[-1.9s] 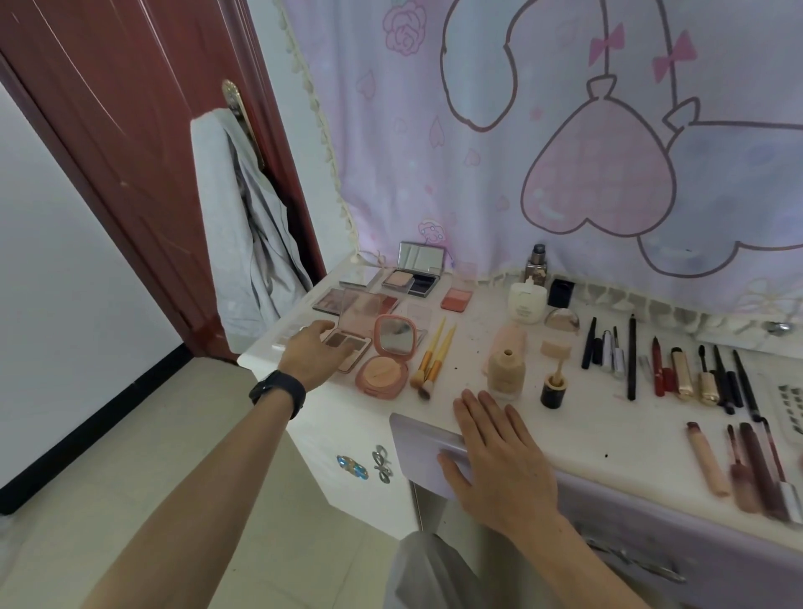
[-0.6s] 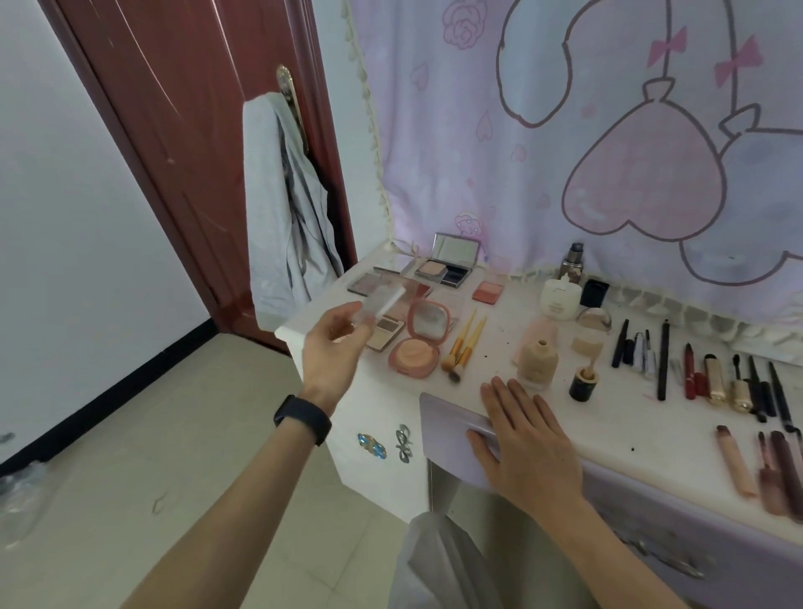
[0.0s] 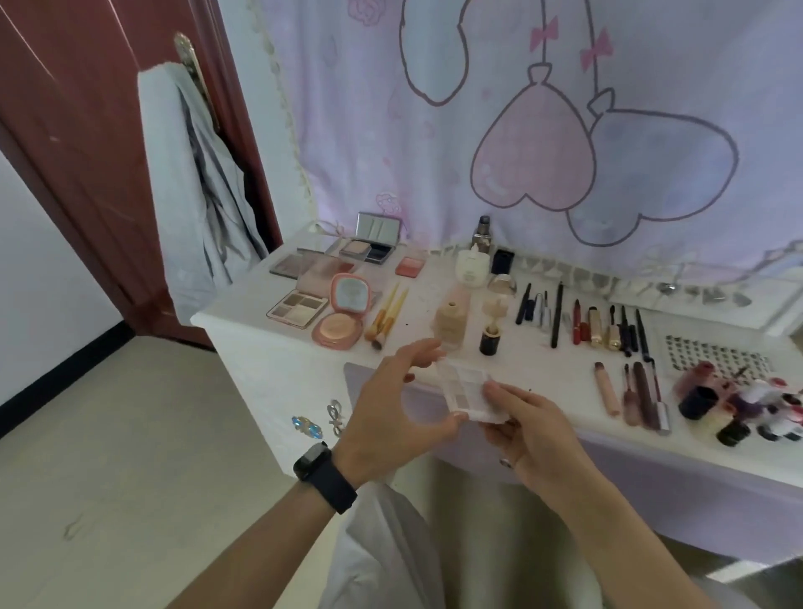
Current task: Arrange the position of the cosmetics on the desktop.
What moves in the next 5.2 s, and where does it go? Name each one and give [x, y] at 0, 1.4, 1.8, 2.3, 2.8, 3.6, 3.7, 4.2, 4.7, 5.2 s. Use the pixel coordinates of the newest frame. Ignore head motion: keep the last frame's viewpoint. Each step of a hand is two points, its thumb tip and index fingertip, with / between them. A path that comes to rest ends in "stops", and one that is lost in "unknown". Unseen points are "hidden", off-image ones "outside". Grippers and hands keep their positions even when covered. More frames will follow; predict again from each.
white eyeshadow palette with clear lid: [470, 390] [498, 409] [479, 412] [466, 418] [443, 411] [242, 326] [236, 315] [242, 307] [246, 309] [247, 303]
left hand: [462, 420]/[441, 344] [504, 415]/[481, 354] [470, 430]/[456, 356] [476, 450]/[471, 378] [455, 443]/[447, 373] [265, 324]/[236, 296] [257, 313]/[228, 287] [255, 308]/[233, 293] [263, 306]/[240, 294] [270, 288]/[239, 288]
right hand: [481, 389]/[472, 393] [501, 379]/[491, 401] [507, 376]/[492, 395] [500, 378]/[478, 398] [477, 374]/[450, 394] [389, 379]/[401, 341] [388, 377]/[403, 342] [393, 383]/[410, 355] stops

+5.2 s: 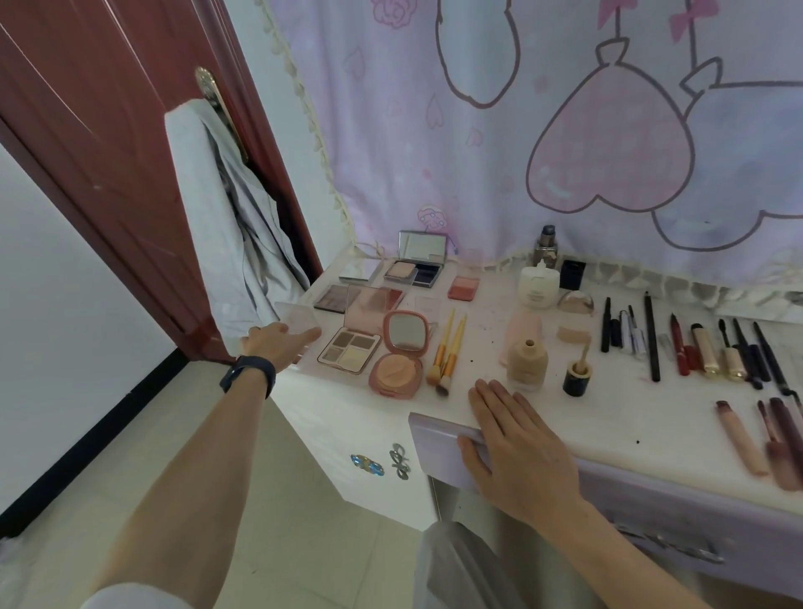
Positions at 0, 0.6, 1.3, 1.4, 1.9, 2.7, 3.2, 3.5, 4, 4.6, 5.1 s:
brown nine-pan eyeshadow palette: [336, 299] [336, 299] [336, 299] [336, 299] [336, 299] [336, 299] [345, 299] [340, 297] [306, 253] [396, 349] [570, 459]
left hand: [319, 329]/[286, 329] [325, 338]/[291, 327] [307, 329]/[281, 326] [313, 324]/[283, 314] [314, 346]/[288, 327] [311, 304]/[286, 281] [360, 295]/[331, 278] [353, 290]/[328, 270] [314, 240]/[291, 248] [419, 345]/[389, 309] [604, 506]/[594, 397]
right hand: [468, 435]/[481, 393] [466, 435]/[481, 392] [466, 437]/[481, 394] [466, 437]/[481, 395] [465, 439]/[479, 395] [462, 432]/[479, 396] [455, 430]/[475, 390] [455, 432]/[473, 389] [456, 432]/[472, 389] [461, 429]/[469, 389] [593, 458]/[580, 451]

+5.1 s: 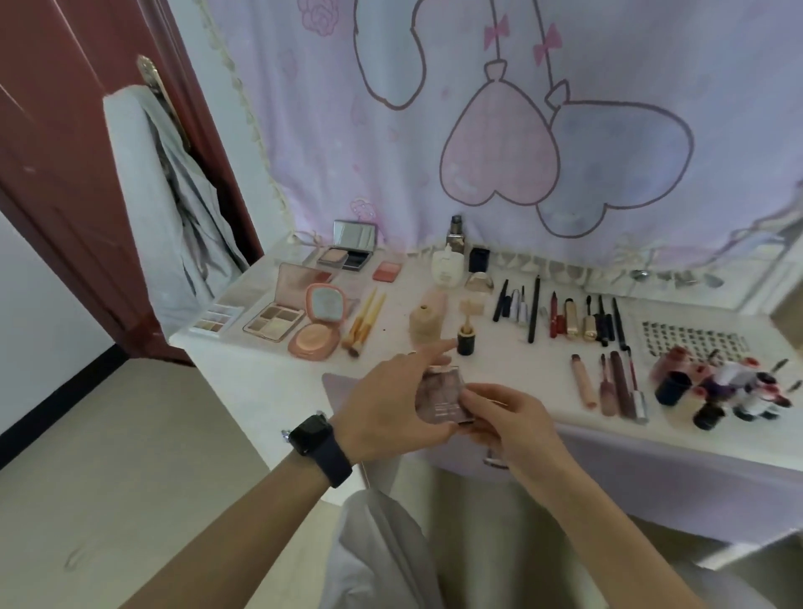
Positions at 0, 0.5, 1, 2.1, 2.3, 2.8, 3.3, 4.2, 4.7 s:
brown nine-pan eyeshadow palette: [442, 394] [496, 398] [493, 412] [452, 394] [439, 391] [448, 399] [444, 410] [349, 400] [213, 290]
left hand: [458, 424]/[457, 340] [517, 422]/[487, 356] [513, 454]/[504, 368] [461, 380]/[462, 386] [440, 370]/[456, 387] [429, 377]/[444, 377] [464, 438]/[444, 379] [369, 427]/[355, 364] [240, 293]/[209, 269]
right hand: [462, 394]/[455, 392] [515, 420]/[498, 419] [500, 413]/[487, 404] [480, 400]/[465, 402] [465, 412]/[460, 395] [486, 402]/[478, 383] [488, 404]/[485, 383] [410, 411]/[413, 380] [353, 378]/[374, 336]

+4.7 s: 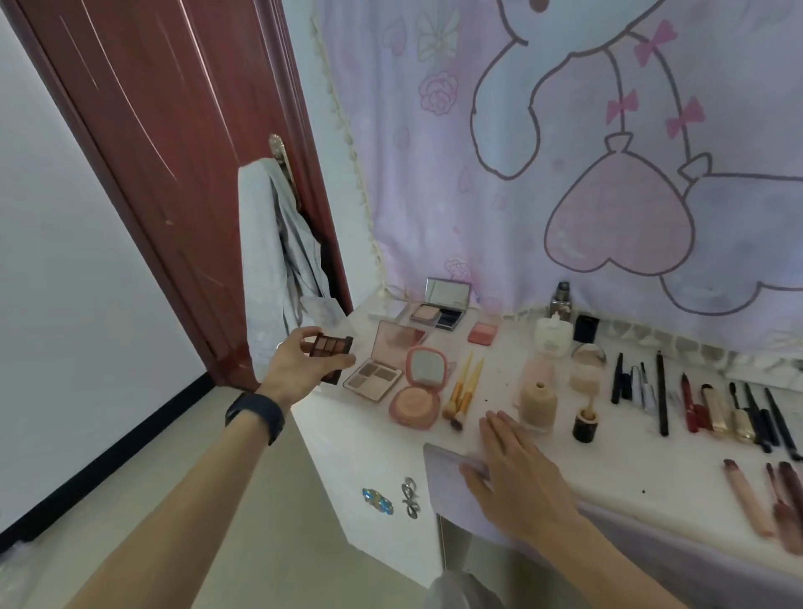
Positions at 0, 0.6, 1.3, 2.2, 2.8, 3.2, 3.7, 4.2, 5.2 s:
brown nine-pan eyeshadow palette: [330, 352] [361, 323] [378, 318] [373, 324] stops
silver mirrored powder compact: [390, 309] [390, 309] [390, 309] [390, 309] [400, 304] [406, 284] [410, 245] [491, 386] [678, 512]
left hand: [354, 356]/[324, 329] [377, 326]/[352, 319] [392, 325]/[367, 320] [402, 287]/[375, 270] [412, 301]/[393, 296] [425, 280]/[396, 275] [420, 251]/[404, 244] [518, 414]/[494, 360] [736, 585]/[675, 473]
right hand: [461, 457]/[480, 409] [464, 470]/[487, 430] [464, 468]/[486, 424] [462, 467]/[484, 423] [462, 465]/[483, 421] [462, 466]/[482, 422] [463, 466]/[483, 422] [554, 432]/[527, 434] [705, 559]/[657, 540]

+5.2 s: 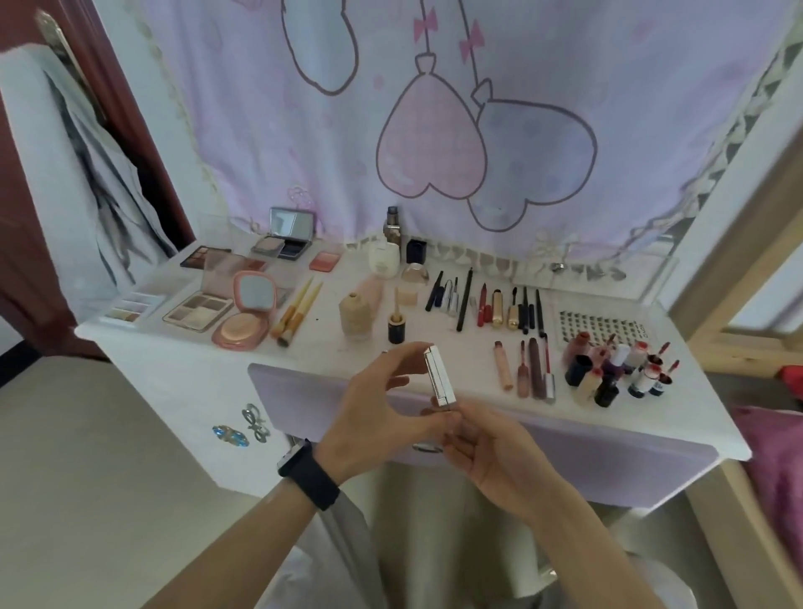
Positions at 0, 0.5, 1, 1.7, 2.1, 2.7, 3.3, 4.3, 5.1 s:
silver mirrored powder compact: [439, 377] [408, 372] [377, 366] [388, 370] [392, 366] [407, 356] [401, 353] [406, 339] [410, 344]
left hand: [456, 415]/[434, 345] [416, 365]/[401, 346] [382, 358]/[393, 354] [382, 337]/[401, 370] [405, 353]/[396, 347] [409, 344]/[406, 337] [409, 351]/[407, 328] [406, 338]/[425, 300] [402, 324]/[411, 305]
right hand: [451, 406]/[430, 404] [410, 390]/[415, 373] [385, 375]/[380, 361] [383, 402]/[391, 363] [392, 370]/[391, 342] [414, 353]/[399, 328] [400, 362]/[388, 299] [410, 351]/[388, 285] [405, 353]/[387, 298]

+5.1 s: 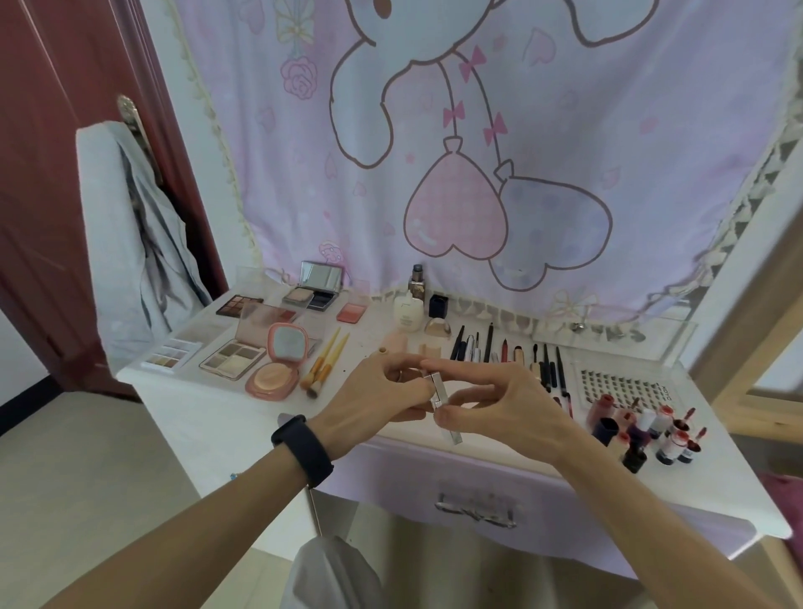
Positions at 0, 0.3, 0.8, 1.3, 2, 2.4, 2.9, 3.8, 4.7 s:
silver mirrored powder compact: [443, 404] [436, 394] [399, 340] [373, 341] [296, 353] [223, 278] [239, 213] [267, 253] [267, 280]
left hand: [435, 384]/[442, 365] [430, 368]/[435, 359] [378, 325]/[403, 334] [338, 335]/[359, 328] [307, 395]/[311, 366] [244, 313]/[235, 290] [264, 219]/[249, 217] [286, 258]/[264, 256] [284, 275]/[264, 263]
right hand: [438, 413]/[422, 360] [430, 394]/[421, 348] [414, 315]/[401, 346] [409, 304]/[403, 332] [314, 318]/[301, 344] [299, 286]/[297, 298] [349, 319]/[350, 322] [340, 328]/[367, 320] [342, 328]/[370, 313]

